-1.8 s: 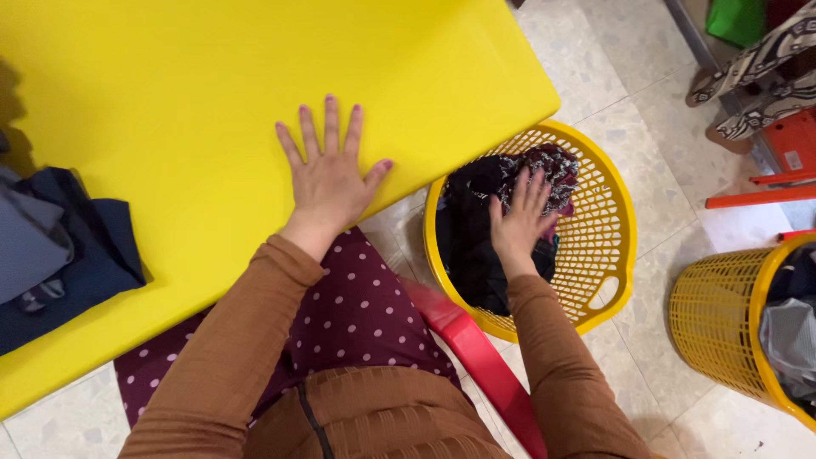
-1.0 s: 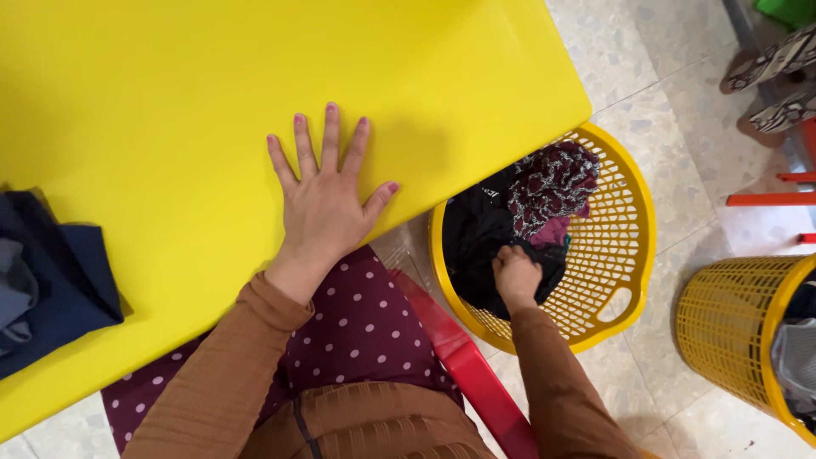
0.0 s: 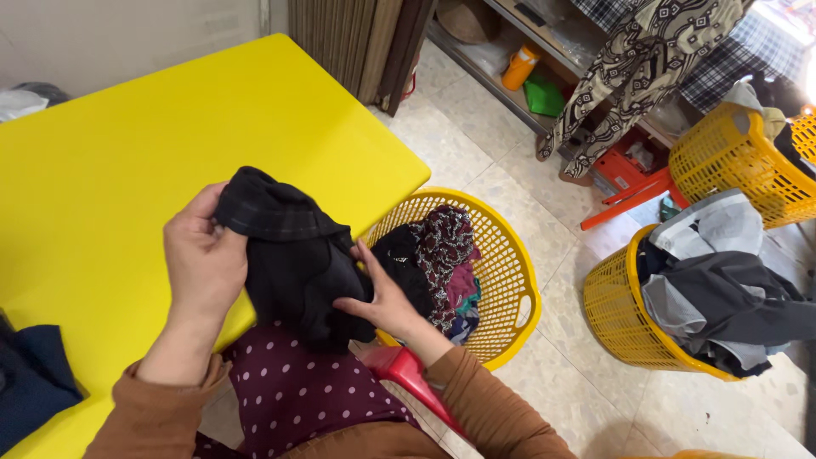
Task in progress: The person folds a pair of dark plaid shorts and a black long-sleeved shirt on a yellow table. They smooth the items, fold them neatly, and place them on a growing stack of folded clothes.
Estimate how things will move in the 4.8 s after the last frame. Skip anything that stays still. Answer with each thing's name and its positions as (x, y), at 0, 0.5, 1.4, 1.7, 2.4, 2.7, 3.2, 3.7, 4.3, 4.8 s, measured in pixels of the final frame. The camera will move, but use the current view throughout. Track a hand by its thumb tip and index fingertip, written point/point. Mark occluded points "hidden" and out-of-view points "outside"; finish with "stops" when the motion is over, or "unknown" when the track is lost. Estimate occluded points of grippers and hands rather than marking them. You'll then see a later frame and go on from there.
dark plaid shorts: (297, 261) (206, 192) (175, 184) (172, 197) (170, 265) (160, 264) (192, 232) (191, 245) (199, 242) (211, 240)
left hand: (254, 203)/(254, 186) (68, 133)/(32, 90) (161, 260)/(114, 252) (151, 280)/(143, 272) (63, 243)/outside (188, 260)/(113, 242) (103, 285)/(93, 253) (99, 244)/(35, 214) (168, 255)/(138, 224) (128, 236)/(130, 205)
right hand: (334, 303)/(357, 237) (325, 192)/(328, 166) (265, 215)/(264, 177) (254, 196)/(244, 169) (261, 185)/(267, 153) (207, 275)/(178, 222) (294, 134)/(270, 128) (315, 163)/(323, 125) (239, 210)/(219, 189) (287, 102)/(276, 112)

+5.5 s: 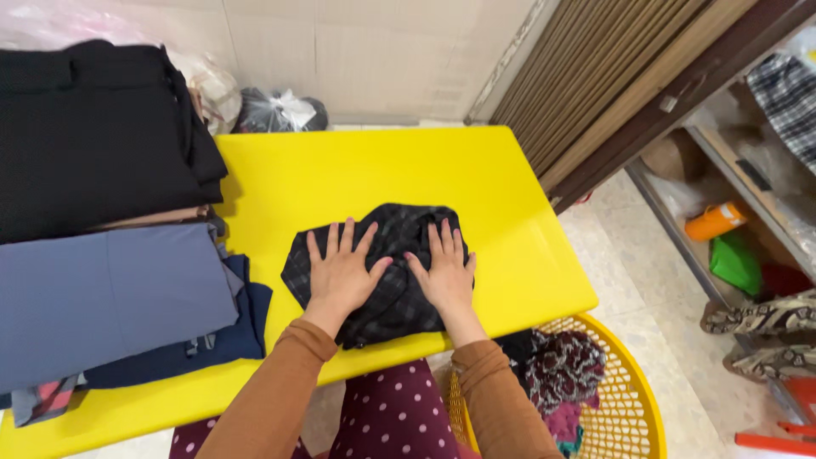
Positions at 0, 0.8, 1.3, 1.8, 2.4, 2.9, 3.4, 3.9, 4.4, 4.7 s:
dark plaid shorts: (389, 272) (402, 264) (379, 261) (383, 265) (401, 237) (359, 280) (359, 280) (398, 283) (379, 273) (379, 273)
left hand: (390, 261)/(373, 224) (329, 208)/(318, 194) (347, 264)/(346, 238) (302, 248)/(310, 247) (320, 177)/(298, 142) (377, 282)/(365, 238) (379, 345)/(358, 287) (394, 369)/(398, 341) (311, 248)/(260, 215) (372, 298)/(347, 253)
right hand: (408, 259)/(433, 227) (519, 208)/(542, 191) (401, 247)/(403, 216) (384, 295)/(403, 248) (478, 185)/(515, 142) (417, 259)/(433, 226) (454, 262)/(464, 245) (495, 258)/(494, 252) (459, 234)/(475, 191) (414, 287)/(436, 244)

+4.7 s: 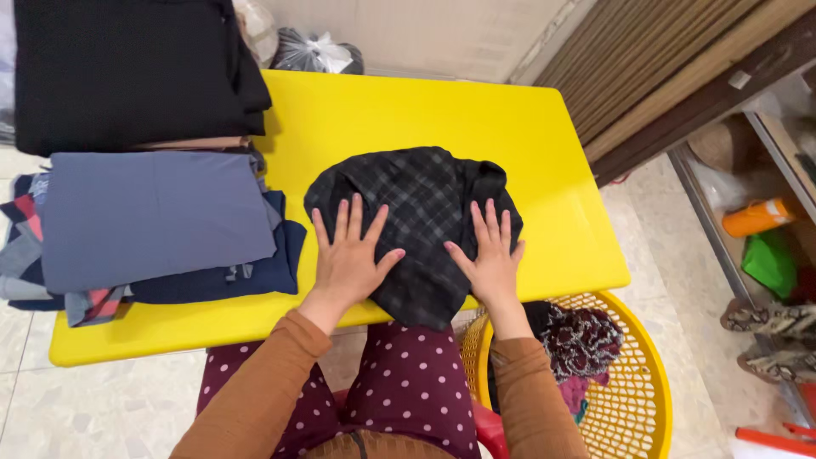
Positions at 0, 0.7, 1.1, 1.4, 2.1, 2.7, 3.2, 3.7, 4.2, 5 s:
dark plaid shorts: (414, 227) (431, 231) (443, 209) (435, 203) (425, 208) (436, 224) (431, 229) (427, 230) (425, 235) (420, 237)
left hand: (405, 253)/(384, 204) (327, 186)/(348, 195) (329, 50)/(340, 71) (380, 206)/(349, 151) (361, 235)/(354, 207) (371, 199)/(360, 173) (372, 258)/(342, 195) (370, 241)/(361, 200) (405, 250)/(392, 241) (410, 258)/(395, 247)
right hand: (445, 248)/(473, 208) (548, 240)/(545, 225) (632, 130)/(622, 116) (510, 213)/(543, 191) (571, 227)/(558, 232) (546, 217)/(565, 187) (490, 218)/(520, 185) (499, 227)/(527, 207) (439, 243)/(446, 238) (455, 261)/(454, 249)

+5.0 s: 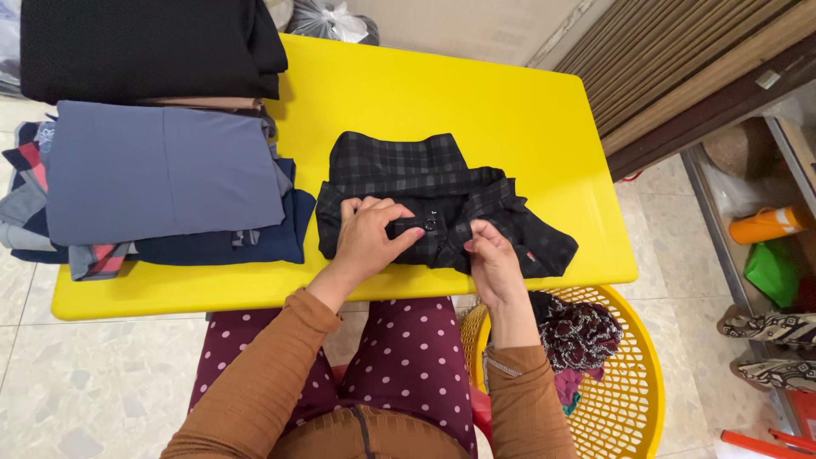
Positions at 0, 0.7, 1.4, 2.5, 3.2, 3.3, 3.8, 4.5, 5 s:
dark plaid shorts: (436, 214) (438, 218) (481, 159) (427, 202) (427, 202) (427, 202) (429, 180) (444, 176) (454, 209)
left hand: (423, 235)/(408, 223) (390, 227)/(381, 172) (367, 76)/(351, 36) (390, 237)/(385, 175) (395, 241)/(377, 188) (408, 195)/(400, 141) (411, 168)/(386, 121) (398, 225)/(368, 176) (397, 252)/(381, 210)
right hand: (467, 242)/(468, 230) (494, 222)/(504, 195) (629, 121)/(633, 115) (500, 218)/(518, 188) (503, 213)/(522, 181) (489, 202)/(507, 165) (450, 153)/(457, 121) (447, 287)/(442, 241) (488, 298)/(513, 257)

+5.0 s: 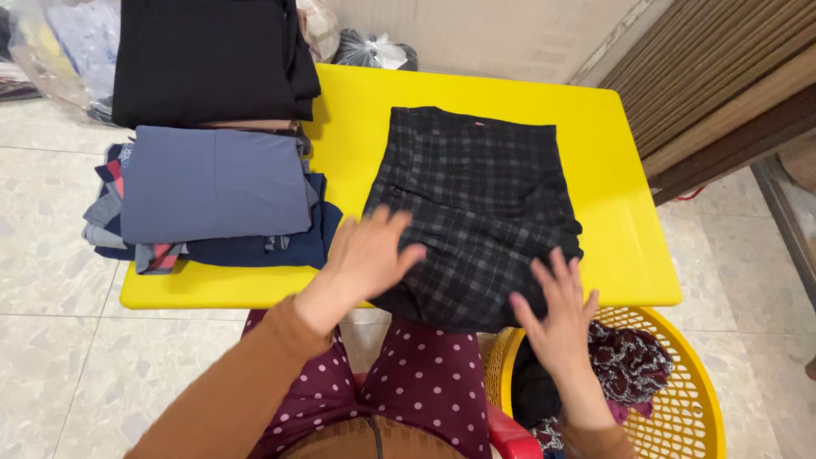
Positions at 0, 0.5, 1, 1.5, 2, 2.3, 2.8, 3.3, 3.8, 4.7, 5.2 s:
dark plaid shorts: (474, 217) (466, 208) (471, 193) (471, 193) (471, 193) (471, 193) (470, 203) (464, 204) (463, 201) (466, 187) (474, 186)
left hand: (420, 255)/(407, 218) (444, 183)/(427, 146) (442, 151)/(414, 116) (437, 242)/(426, 198) (436, 249)/(422, 205) (429, 251)/(424, 210) (427, 261)/(427, 226) (442, 282)/(446, 245) (442, 285)/(447, 247) (433, 254)/(435, 218) (432, 253)/(434, 219)
right hand: (509, 303)/(534, 263) (484, 187)/(502, 157) (478, 189)/(500, 148) (470, 273)/(492, 234) (519, 285)/(550, 255) (512, 243)/(541, 207) (542, 252)/(559, 246) (526, 193)/(547, 167) (423, 186)/(424, 155) (462, 146)/(481, 110) (538, 217)/(577, 191)

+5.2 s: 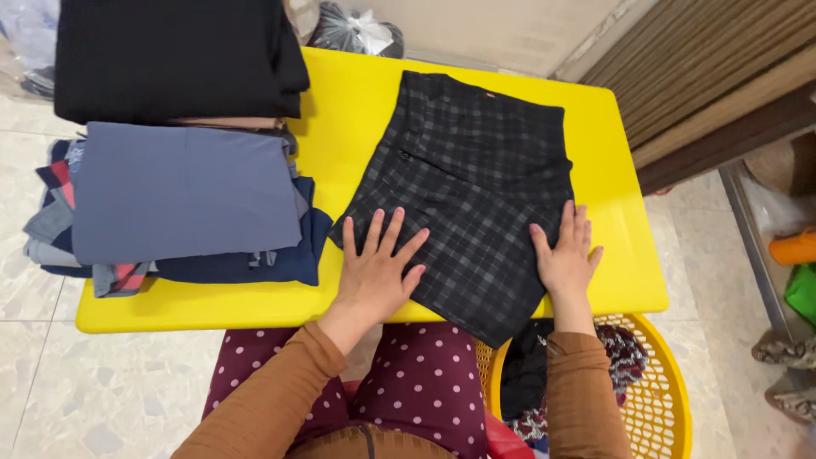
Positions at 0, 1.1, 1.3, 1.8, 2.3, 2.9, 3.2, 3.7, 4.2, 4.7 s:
dark plaid shorts: (469, 198) (463, 197) (462, 197) (464, 199) (479, 213) (475, 218) (476, 219) (475, 219) (474, 219) (480, 225)
left hand: (422, 268)/(425, 231) (416, 267)/(420, 231) (416, 266)/(420, 229) (419, 269)/(422, 231) (404, 236)/(396, 198) (410, 209)/(397, 193) (404, 208)/(395, 182) (413, 200)/(388, 177) (418, 212)/(402, 171) (418, 212)/(428, 171)
right hand: (532, 227)/(572, 200) (550, 258)/(552, 253) (541, 269)/(539, 264) (566, 239)/(561, 236) (568, 236)/(572, 230) (539, 234)/(554, 233) (550, 235)/(562, 231) (552, 229)/(559, 236) (551, 231)/(555, 232) (552, 236)/(557, 201)

